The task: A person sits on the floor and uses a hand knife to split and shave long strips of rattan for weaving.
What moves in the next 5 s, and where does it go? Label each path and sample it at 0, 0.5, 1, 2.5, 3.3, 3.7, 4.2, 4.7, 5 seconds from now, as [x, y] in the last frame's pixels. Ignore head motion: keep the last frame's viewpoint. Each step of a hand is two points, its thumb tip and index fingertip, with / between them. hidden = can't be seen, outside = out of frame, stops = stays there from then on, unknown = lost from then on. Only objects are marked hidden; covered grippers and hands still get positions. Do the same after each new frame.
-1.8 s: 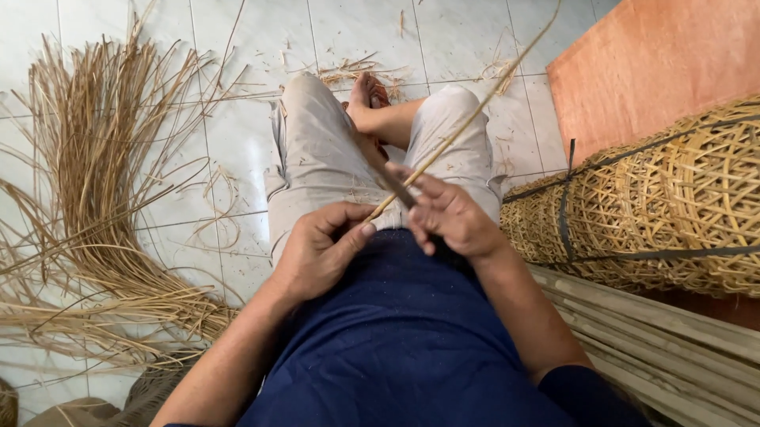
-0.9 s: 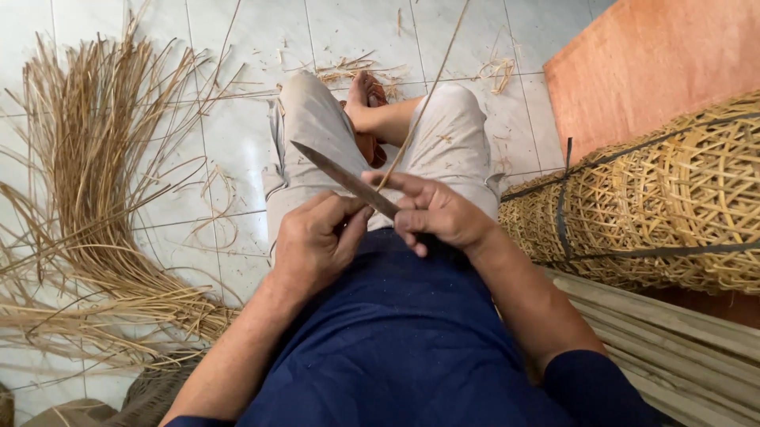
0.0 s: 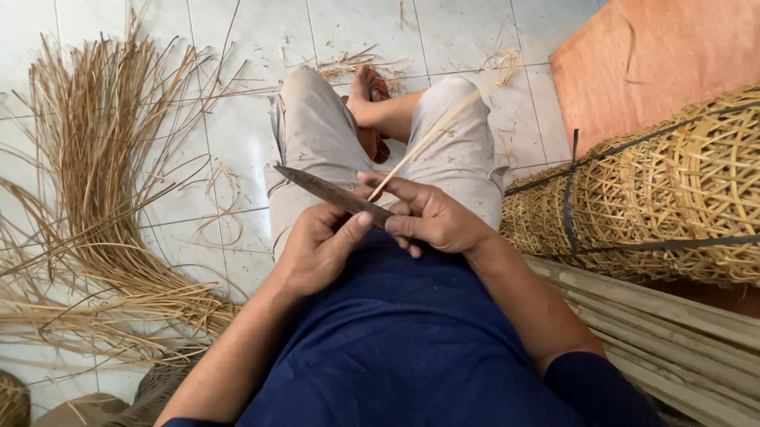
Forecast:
black-handled knife: [368, 210] [370, 212] [365, 211] [358, 217] [356, 206] [376, 197] [430, 145] [371, 221] [363, 226]
long thin rattan strip: [439, 126] [444, 140] [441, 98] [401, 112] [404, 138] [418, 118] [426, 117] [411, 137] [410, 133]
left hand: [369, 213]/[377, 226] [374, 225]/[377, 231] [359, 213]/[367, 229] [346, 217]/[366, 221] [358, 215]/[361, 219] [352, 218]/[359, 212] [347, 229]/[356, 228] [347, 224]/[357, 226] [355, 226]/[360, 228]
right hand: [387, 225]/[361, 173] [389, 224]/[363, 171] [382, 223]/[358, 171] [375, 225]/[351, 176] [377, 215]/[352, 171] [392, 199]/[365, 163] [425, 162]/[402, 127] [397, 203]/[366, 172] [388, 210]/[370, 205]

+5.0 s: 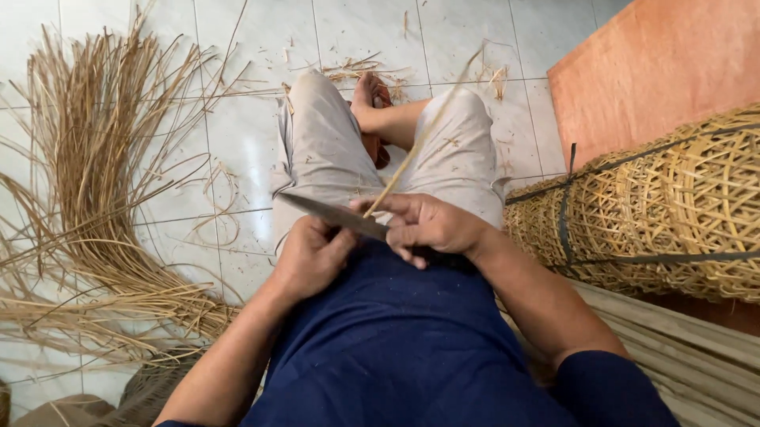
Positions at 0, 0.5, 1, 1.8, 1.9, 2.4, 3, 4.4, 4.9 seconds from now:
black-handled knife: [370, 229] [435, 146] [404, 194] [371, 224] [381, 213] [370, 219] [369, 225] [355, 235] [352, 240]
long thin rattan strip: [420, 140] [425, 127] [422, 124] [424, 124] [425, 128] [428, 115] [425, 127] [405, 148] [421, 142]
left hand: [360, 228]/[365, 231] [361, 227]/[365, 221] [355, 227]/[363, 228] [363, 230]/[367, 245] [363, 230]/[368, 244] [392, 226]/[401, 234] [364, 230]/[373, 248] [377, 241]/[373, 246] [374, 247]/[365, 259]
right hand: [396, 215]/[378, 209] [432, 165]/[414, 129] [403, 193]/[379, 163] [389, 226]/[357, 182] [393, 222]/[365, 179] [384, 228]/[356, 177] [386, 235]/[359, 191] [379, 240]/[358, 209] [377, 240]/[355, 210]

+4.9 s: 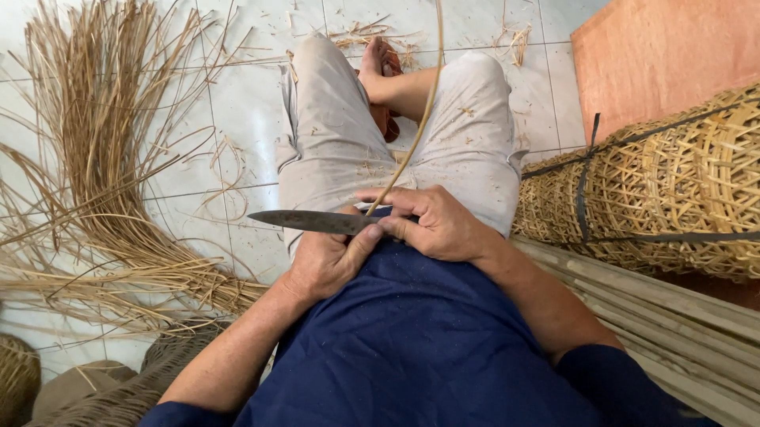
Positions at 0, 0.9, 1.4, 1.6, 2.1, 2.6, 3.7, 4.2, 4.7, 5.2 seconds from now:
black-handled knife: [354, 224] [362, 237] [365, 235] [366, 231] [361, 242] [369, 234] [363, 235] [373, 214] [445, 159] [387, 213]
long thin rattan strip: [425, 119] [413, 117] [384, 116] [388, 117] [402, 119] [391, 119] [396, 108] [405, 123] [428, 103] [402, 99]
left hand: [377, 231]/[369, 243] [357, 240]/[371, 238] [352, 247]/[370, 246] [351, 251]/[369, 254] [340, 263]/[360, 223] [341, 256]/[356, 244] [349, 253]/[366, 220] [355, 239]/[363, 222] [363, 231]/[369, 222] [376, 223]/[382, 216]
right hand: [380, 224]/[356, 192] [382, 255]/[352, 201] [380, 253]/[355, 195] [374, 250]/[351, 192] [379, 260]/[357, 180] [381, 252]/[361, 193] [373, 251]/[351, 181] [395, 234]/[366, 186] [430, 177]/[402, 132] [409, 216]/[377, 177]

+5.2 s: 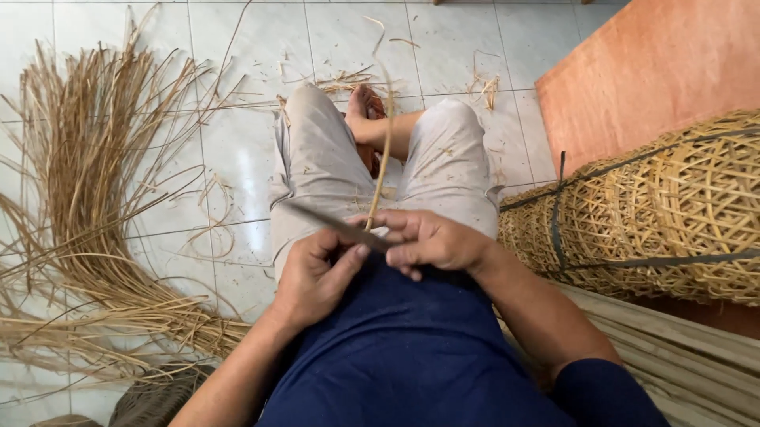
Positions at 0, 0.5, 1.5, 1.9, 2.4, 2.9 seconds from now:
black-handled knife: [375, 242] [392, 225] [396, 220] [397, 222] [407, 224] [453, 197]
long thin rattan strip: [388, 138] [401, 135] [399, 204] [389, 206] [384, 218] [381, 221]
left hand: [365, 251]/[371, 244] [357, 241]/[359, 223] [378, 217]/[382, 211] [371, 225]/[371, 223] [374, 227]/[373, 225] [365, 235]/[373, 243]
right hand: [396, 245]/[365, 207] [409, 242]/[379, 220] [411, 248]/[386, 192] [415, 249]/[389, 191] [417, 233]/[395, 189] [446, 212]/[421, 163]

